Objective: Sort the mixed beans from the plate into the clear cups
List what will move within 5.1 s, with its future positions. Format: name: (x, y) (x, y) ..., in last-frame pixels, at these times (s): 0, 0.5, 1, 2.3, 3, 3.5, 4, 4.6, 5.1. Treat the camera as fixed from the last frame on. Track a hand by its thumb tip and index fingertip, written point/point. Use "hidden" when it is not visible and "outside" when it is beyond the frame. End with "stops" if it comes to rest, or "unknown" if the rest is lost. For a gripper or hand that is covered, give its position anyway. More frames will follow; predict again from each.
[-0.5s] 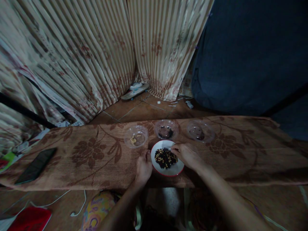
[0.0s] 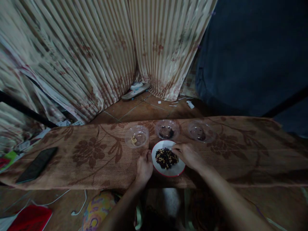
metal tweezers: (172, 150) (168, 143) (150, 137) (171, 149) (171, 149) (175, 149) stops
right hand: (173, 150)/(171, 152) (169, 144)/(167, 144) (153, 137)/(152, 137) (171, 149)/(169, 150) (172, 149)/(171, 150) (176, 150)/(175, 152) stops

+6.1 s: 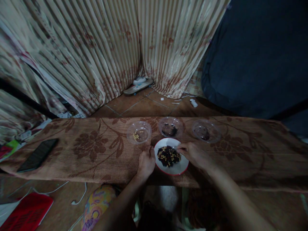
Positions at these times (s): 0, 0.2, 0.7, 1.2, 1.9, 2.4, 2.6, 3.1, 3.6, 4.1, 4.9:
metal tweezers: (177, 148) (177, 148) (178, 146) (181, 133) (181, 146) (181, 146) (181, 146) (182, 147) (182, 147) (183, 136) (178, 146)
right hand: (178, 150)/(176, 153) (178, 150)/(176, 153) (180, 147)/(177, 150) (184, 135)/(182, 135) (184, 147)/(182, 148) (183, 148)/(181, 150) (183, 148)/(181, 150) (182, 148)/(182, 151) (183, 148)/(183, 151) (185, 138)/(182, 138) (177, 149)/(173, 148)

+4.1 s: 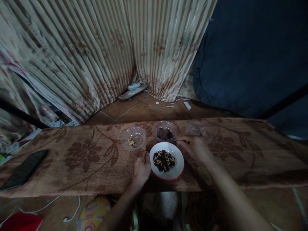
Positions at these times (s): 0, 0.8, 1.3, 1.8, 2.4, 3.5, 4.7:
metal tweezers: (177, 139) (173, 150) (164, 153) (165, 153) (166, 153) (176, 135) (167, 151)
right hand: (179, 142)/(176, 142) (172, 153)/(168, 153) (166, 154)/(164, 156) (166, 154)/(164, 155) (166, 154)/(164, 154) (178, 137)/(176, 136) (169, 153)/(167, 154)

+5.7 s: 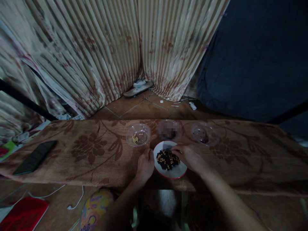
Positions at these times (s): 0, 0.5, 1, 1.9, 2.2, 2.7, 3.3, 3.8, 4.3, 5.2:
metal tweezers: (171, 150) (172, 150) (174, 149) (166, 136) (177, 151) (174, 151) stops
right hand: (173, 152)/(171, 152) (173, 151)/(171, 153) (174, 150)/(172, 152) (166, 137)/(164, 136) (179, 152)/(177, 152) (175, 152)/(173, 151) (175, 152)/(173, 152) stops

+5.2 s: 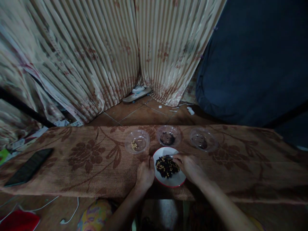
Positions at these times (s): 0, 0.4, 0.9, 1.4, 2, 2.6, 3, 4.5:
metal tweezers: (172, 158) (173, 157) (174, 152) (152, 138) (177, 157) stops
right hand: (174, 159)/(173, 160) (173, 159)/(172, 160) (176, 154)/(172, 154) (154, 139)/(153, 139) (178, 158)/(177, 159) (175, 159)/(174, 158) (177, 161)/(175, 160) (177, 160)/(175, 161)

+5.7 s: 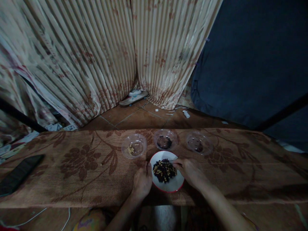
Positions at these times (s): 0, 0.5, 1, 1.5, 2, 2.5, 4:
metal tweezers: (172, 163) (171, 162) (171, 158) (150, 143) (178, 161) stops
right hand: (174, 164)/(171, 165) (174, 164)/(172, 166) (174, 159)/(171, 160) (152, 143)/(151, 143) (181, 163)/(178, 164) (178, 164)/(177, 167) (178, 162)/(179, 167)

